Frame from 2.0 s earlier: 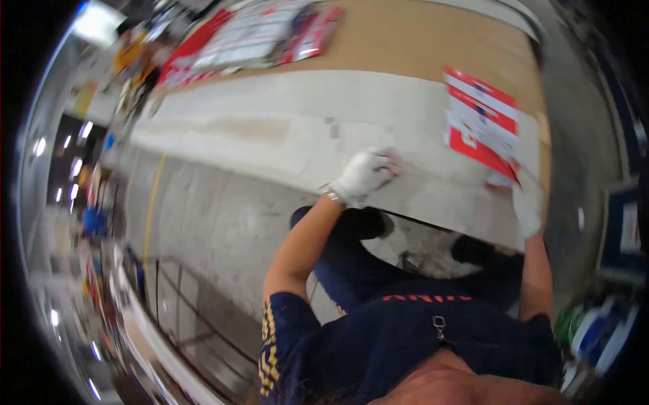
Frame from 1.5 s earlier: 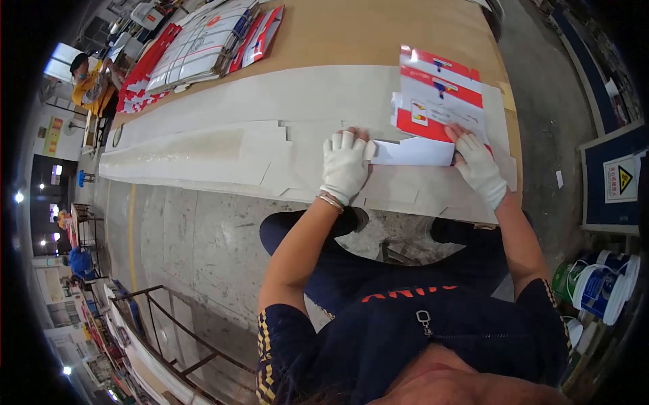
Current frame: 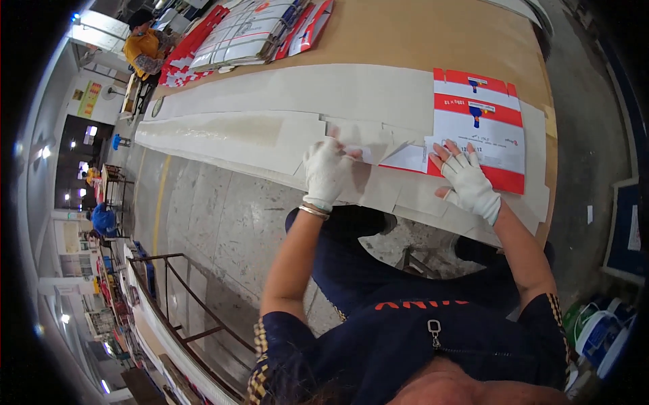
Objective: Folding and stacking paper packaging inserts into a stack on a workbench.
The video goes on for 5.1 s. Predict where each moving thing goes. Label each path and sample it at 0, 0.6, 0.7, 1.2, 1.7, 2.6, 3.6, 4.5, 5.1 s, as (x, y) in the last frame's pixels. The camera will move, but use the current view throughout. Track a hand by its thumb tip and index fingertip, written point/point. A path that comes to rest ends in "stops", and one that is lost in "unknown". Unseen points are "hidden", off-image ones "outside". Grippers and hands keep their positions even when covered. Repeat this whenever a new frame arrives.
red and white printed carton blank: (469, 142) (474, 136) (477, 135) (479, 134) (480, 134) (477, 135) (460, 137) (352, 19) (329, 22)
left hand: (352, 158)/(338, 137) (374, 143)/(361, 123) (395, 151)/(384, 118) (415, 177)/(423, 144) (415, 176)/(419, 144) (419, 177)/(420, 147) (439, 153)/(446, 145) (339, 133)/(327, 111) (297, 58)/(296, 53)
right hand: (438, 195)/(436, 155) (461, 186)/(447, 164) (467, 178)/(449, 159) (459, 181)/(446, 163) (458, 184)/(446, 165) (460, 188)/(449, 169) (490, 220)/(479, 206) (380, 25)/(380, 15) (313, 34)/(346, 17)

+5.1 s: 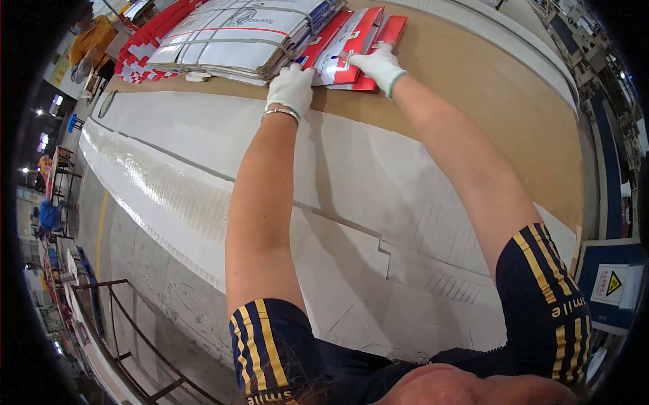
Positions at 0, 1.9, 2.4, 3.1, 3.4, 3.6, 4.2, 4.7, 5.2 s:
red and white printed carton blank: (446, 283) (509, 297) (506, 307) (504, 303) (494, 286) (492, 289) (537, 321) (522, 310) (506, 306)
left hand: (309, 85)/(308, 76) (457, 340)/(469, 328) (470, 336)/(473, 329) (479, 352)/(485, 339) (412, 326)/(424, 326) (406, 290)/(424, 279) (473, 368)/(497, 343) (478, 305)/(483, 298) (485, 306)/(495, 297)
right hand: (344, 55)/(392, 43) (517, 354)/(526, 341) (521, 355)/(529, 342) (543, 333)/(544, 324) (551, 330)/(552, 324) (551, 325)/(551, 321) (566, 326)/(565, 326) (550, 336)/(554, 334) (536, 337)/(547, 325)

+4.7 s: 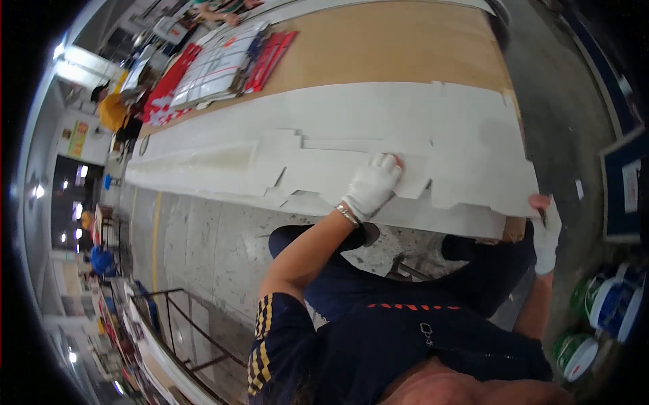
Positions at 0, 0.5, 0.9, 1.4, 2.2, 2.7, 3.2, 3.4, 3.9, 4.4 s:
red and white printed carton blank: (441, 167) (432, 173) (441, 155) (437, 141) (471, 131) (483, 125) (434, 98) (443, 104) (439, 128) (446, 127)
left hand: (394, 174)/(394, 167) (409, 178)/(412, 166) (442, 183)/(440, 160) (449, 183)/(445, 148) (442, 165)/(439, 142) (442, 169)/(447, 145) (459, 174)/(461, 154) (445, 192)/(438, 150) (360, 184)/(361, 174) (378, 161)/(375, 148)
right hand: (535, 213)/(534, 206) (522, 222)/(527, 202) (511, 182)/(527, 162) (530, 159)/(537, 142) (480, 162)/(475, 157) (468, 160)/(465, 155) (481, 154)/(472, 133) (495, 144)/(485, 119) (495, 165)/(482, 143) (493, 176)/(484, 146)

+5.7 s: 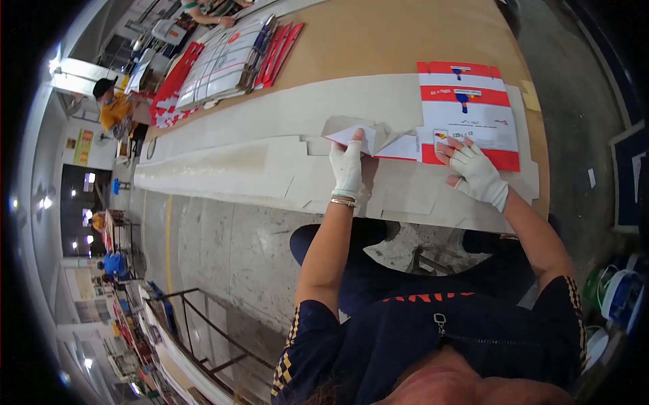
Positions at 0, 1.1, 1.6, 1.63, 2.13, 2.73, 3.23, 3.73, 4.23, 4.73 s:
red and white printed carton blank: (456, 127) (460, 121) (463, 124) (462, 121) (458, 130) (324, 83) (300, 49) stops
left hand: (360, 135)/(349, 132) (407, 168)/(408, 137) (415, 164)/(410, 133) (414, 161)/(408, 130) (418, 120)/(422, 115) (359, 156)/(347, 141) (385, 188)/(373, 164) (383, 180)/(369, 166) (374, 183)/(367, 171) (404, 217)/(409, 173)
right hand: (450, 182)/(439, 155) (452, 172)/(436, 157) (457, 174)/(441, 160) (456, 172)/(440, 159) (480, 196)/(478, 183) (393, 90)/(400, 65) (309, 43)/(313, 37) (511, 195)/(499, 156) (530, 235)/(519, 221) (546, 206)/(535, 194)

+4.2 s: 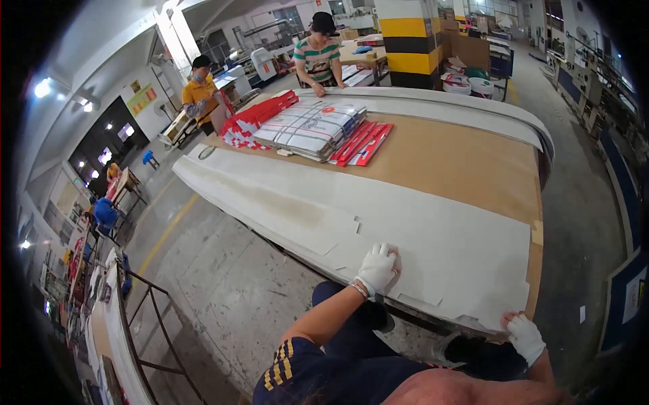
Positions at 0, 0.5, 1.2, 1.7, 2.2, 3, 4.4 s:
red and white printed carton blank: (446, 270) (456, 270) (464, 274) (465, 263) (475, 258) (510, 235) (479, 246)
left hand: (395, 269)/(393, 258) (412, 300)/(426, 267) (434, 277)/(433, 272) (469, 284)/(466, 278) (475, 288)/(476, 259) (472, 275)/(473, 260) (412, 259)/(417, 246)
right hand: (512, 337)/(504, 323) (529, 307)/(522, 297) (531, 315)/(531, 301) (528, 288)/(543, 271) (540, 259)/(549, 244) (494, 270)/(497, 259) (505, 286)/(499, 260)

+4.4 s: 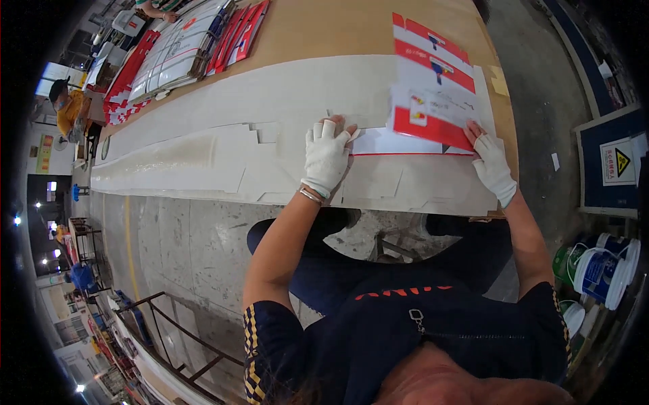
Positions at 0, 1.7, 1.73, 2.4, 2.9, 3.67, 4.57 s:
red and white printed carton blank: (431, 106) (424, 113) (424, 113) (425, 109) (426, 109) (395, 83) (282, 18)
left hand: (350, 148)/(351, 130) (347, 152)/(345, 116) (353, 158)/(355, 120) (369, 159)/(367, 126) (371, 156)/(363, 121) (385, 129)/(388, 97) (346, 151)/(333, 125)
right hand: (479, 157)/(465, 126) (420, 150)/(398, 136) (420, 149)/(398, 136) (412, 159)/(396, 145) (416, 160)/(397, 147) (450, 150)/(434, 139) (300, 29)/(300, 20)

